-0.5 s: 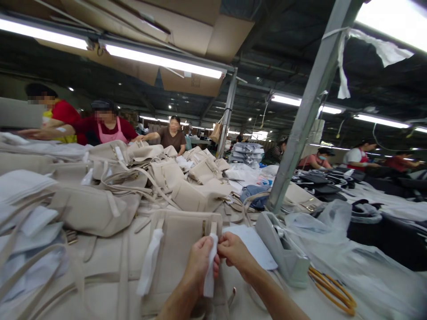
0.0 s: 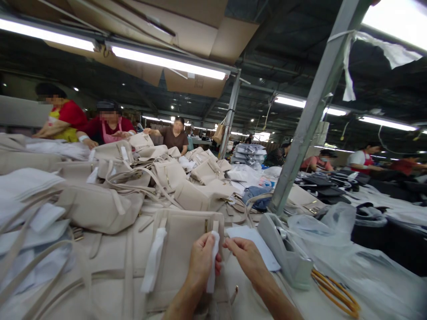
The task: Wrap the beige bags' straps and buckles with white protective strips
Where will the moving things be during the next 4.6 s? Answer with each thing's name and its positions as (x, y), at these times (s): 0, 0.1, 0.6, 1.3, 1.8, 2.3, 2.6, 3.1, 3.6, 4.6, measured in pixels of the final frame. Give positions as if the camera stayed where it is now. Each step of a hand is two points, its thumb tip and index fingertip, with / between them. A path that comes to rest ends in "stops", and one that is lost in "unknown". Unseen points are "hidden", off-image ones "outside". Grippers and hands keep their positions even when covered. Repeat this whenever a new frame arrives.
left hand: (216, 231)/(219, 242) (217, 231)/(221, 245) (219, 241)/(203, 223) (208, 243)/(208, 245) (205, 244)/(203, 246) (210, 247)/(210, 252) (213, 251)/(216, 256) (216, 252)/(212, 262) (217, 254)/(226, 278) (219, 264)/(221, 274)
right hand: (226, 239)/(225, 251) (220, 241)/(222, 257) (216, 236)/(215, 242) (218, 234)/(214, 238) (214, 237)/(212, 246) (211, 238)/(212, 248) (218, 235)/(217, 250) (215, 239)/(212, 246) (221, 269)/(215, 262) (214, 257)/(218, 266)

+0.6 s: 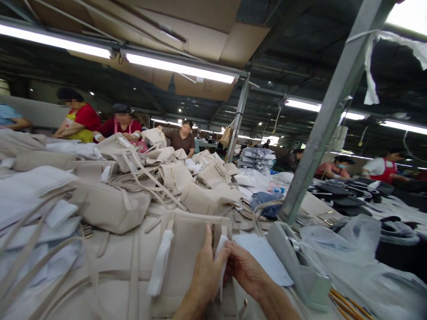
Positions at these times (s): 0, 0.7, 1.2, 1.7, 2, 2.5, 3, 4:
white protective strip: (222, 262) (223, 269) (218, 270) (215, 270) (217, 271) (220, 265) (227, 266) (221, 269)
left hand: (227, 248)/(210, 227) (216, 249)/(216, 251) (212, 249)/(209, 251) (218, 253)/(217, 259) (220, 258)/(223, 263) (224, 259)/(219, 269) (225, 261)/(234, 288) (227, 273)/(228, 283)
right hand: (224, 242)/(222, 248) (226, 240)/(221, 244) (222, 243)/(219, 252) (219, 244)/(219, 255) (226, 242)/(225, 257) (223, 245)/(219, 253) (230, 279)/(223, 270) (222, 265)/(225, 274)

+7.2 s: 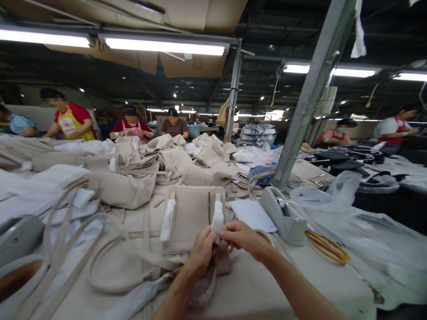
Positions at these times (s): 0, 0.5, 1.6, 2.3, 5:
beige handbag with long straps: (193, 225) (193, 225) (193, 225) (193, 225) (141, 112)
white protective strip: (218, 220) (217, 221) (217, 219) (215, 217) (155, 98)
left hand: (221, 229)/(219, 237) (219, 227)/(220, 232) (219, 232)/(203, 221) (213, 230)/(212, 223) (109, 103)/(107, 107)
right hand: (222, 236)/(224, 243) (219, 236)/(222, 236) (216, 235)/(221, 237) (212, 229)/(225, 233) (155, 101)/(160, 108)

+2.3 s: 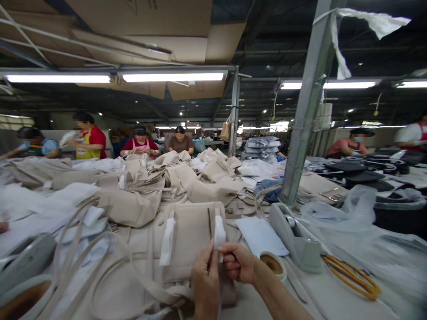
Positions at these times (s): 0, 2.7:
beige handbag with long straps: (193, 244) (151, 135)
white protective strip: (220, 236) (163, 122)
left hand: (217, 252)/(216, 244) (123, 129)/(122, 132)
right hand: (217, 251)/(230, 255) (163, 124)/(167, 130)

